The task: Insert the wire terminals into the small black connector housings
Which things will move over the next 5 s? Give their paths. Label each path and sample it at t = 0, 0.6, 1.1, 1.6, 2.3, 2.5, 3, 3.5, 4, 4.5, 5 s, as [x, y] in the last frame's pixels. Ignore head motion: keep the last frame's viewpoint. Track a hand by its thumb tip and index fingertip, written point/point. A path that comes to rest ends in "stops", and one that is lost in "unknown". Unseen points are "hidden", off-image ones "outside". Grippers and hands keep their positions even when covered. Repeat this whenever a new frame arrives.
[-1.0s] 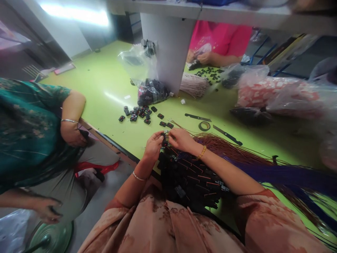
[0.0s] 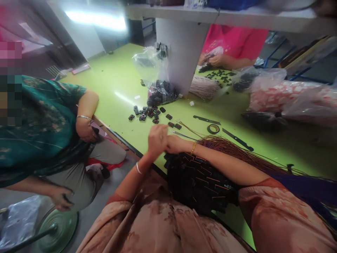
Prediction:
small black connector housing: [156, 121] [155, 121] [156, 134] [160, 136] [162, 136] [164, 139] [163, 139] [166, 139] [167, 137] [167, 136] [169, 136]
thin dark wire with terminal: hidden [160, 144] [162, 139] [164, 137] [165, 138] [166, 140] [171, 139] [172, 139] hidden hidden hidden
left hand: [169, 133]/[171, 130] [158, 125]/[157, 120] [157, 133]/[157, 130] [160, 135]/[160, 132] [164, 135]/[160, 134] [165, 136]/[161, 135] [165, 137]/[162, 135] [167, 137]/[164, 135] [167, 135]/[166, 133] [168, 135]/[167, 133] [171, 134]/[167, 134]

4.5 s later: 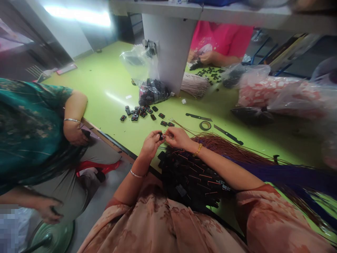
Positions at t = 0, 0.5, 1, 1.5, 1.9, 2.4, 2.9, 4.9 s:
thin blue wire with terminal: [164, 136] [165, 136] [166, 136] [176, 136] [177, 136] hidden hidden hidden
thin brown wire with terminal: [182, 126] [182, 126] [182, 126] [178, 124] [176, 124] [170, 132] [169, 134] hidden
left hand: [161, 135]/[160, 132] [164, 133]/[160, 134] [165, 133]/[161, 133] [166, 133]/[163, 132] [167, 133]/[165, 131] [165, 134]/[164, 131] [166, 133]/[164, 131] [179, 145]/[180, 138]
right hand: [167, 138]/[168, 138] [167, 138]/[167, 138] [167, 138]/[167, 139] [181, 124]/[181, 126] [178, 122]/[178, 123] [171, 134]/[172, 134] [172, 135]/[172, 135] unknown

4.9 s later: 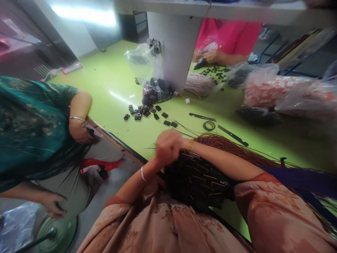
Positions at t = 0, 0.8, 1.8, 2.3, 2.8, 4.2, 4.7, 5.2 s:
small black connector housing: [156, 117] [154, 128] [160, 135] [162, 136] [162, 137] [164, 134] [165, 134] [167, 134]
thin blue wire with terminal: hidden hidden hidden hidden [172, 126] [169, 133] stops
left hand: [182, 145]/[183, 138] [155, 127]/[156, 124] [160, 134]/[161, 131] [162, 134]/[161, 133] [162, 136]/[162, 133] [164, 133]/[165, 130] [165, 133]/[165, 130] [167, 132]/[166, 131]

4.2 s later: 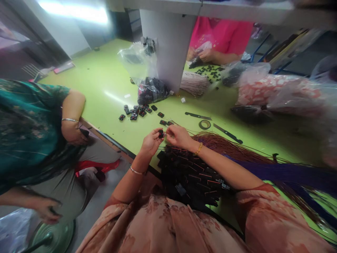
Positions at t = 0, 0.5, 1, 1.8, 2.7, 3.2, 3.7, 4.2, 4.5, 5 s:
thin blue wire with terminal: [165, 133] [165, 134] [166, 135] [176, 137] hidden hidden hidden hidden hidden hidden
thin brown wire with terminal: hidden hidden hidden [174, 123] [170, 131] [169, 133] hidden hidden hidden hidden
left hand: [160, 133]/[161, 129] [161, 133]/[162, 130] [164, 132]/[163, 131] [166, 133]/[165, 130] [165, 132]/[164, 129] [167, 133]/[166, 130] [198, 155]/[200, 149] [152, 130]/[155, 124] [133, 121]/[136, 119] [148, 131]/[147, 126]
right hand: [168, 136]/[168, 136] [167, 136]/[167, 136] [167, 137]/[167, 137] [176, 121]/[176, 122] [172, 132]/[173, 135] [172, 134]/[173, 136] [166, 131]/[166, 134] [153, 143]/[152, 144] [156, 135]/[155, 137] [158, 133]/[158, 135]

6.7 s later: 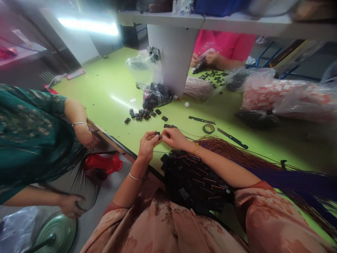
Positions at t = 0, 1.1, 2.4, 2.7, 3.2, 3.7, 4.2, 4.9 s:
small black connector housing: [158, 135] [163, 137] [166, 137] [167, 137] [170, 137] stops
thin dark wire with terminal: [161, 136] [170, 142] hidden hidden hidden hidden hidden hidden
thin blue wire with terminal: hidden [173, 130] [169, 136] [170, 139] [180, 139] hidden hidden hidden
thin brown wire with terminal: hidden hidden hidden hidden [179, 128] [176, 127] [175, 136] [175, 137]
left hand: [160, 135]/[156, 133] [164, 138]/[162, 135] [167, 138]/[164, 134] [169, 137]/[164, 134] [169, 138]/[165, 135] [185, 150]/[186, 144] [170, 138]/[169, 133] [170, 138]/[170, 134]
right hand: [163, 137]/[164, 139] [175, 133]/[175, 133] [171, 137]/[174, 141] [171, 139]/[172, 141] [182, 127]/[181, 129] [178, 125]/[177, 127] [176, 137]/[176, 138] [177, 138]/[177, 139]

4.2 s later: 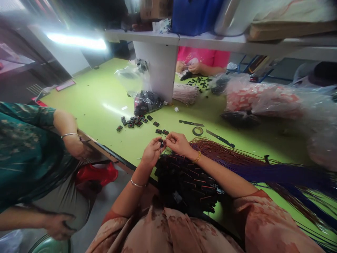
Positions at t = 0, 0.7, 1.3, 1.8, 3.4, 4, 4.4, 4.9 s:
small black connector housing: [120, 129] [120, 129] [120, 129] [120, 129] [120, 129] [128, 134] [134, 138] [147, 141]
left hand: [162, 143]/[160, 139] [162, 144]/[161, 139] [165, 143]/[163, 140] [163, 142]/[162, 139] [169, 155]/[169, 149] [126, 135]/[128, 135] [132, 141]/[136, 136] [148, 143]/[146, 138]
right hand: [167, 142]/[168, 143] [168, 143]/[169, 144] [168, 142]/[169, 145] [169, 143]/[170, 145] [146, 152]/[149, 155] [151, 141]/[152, 142] [153, 140]/[154, 141] [154, 142]/[156, 144]

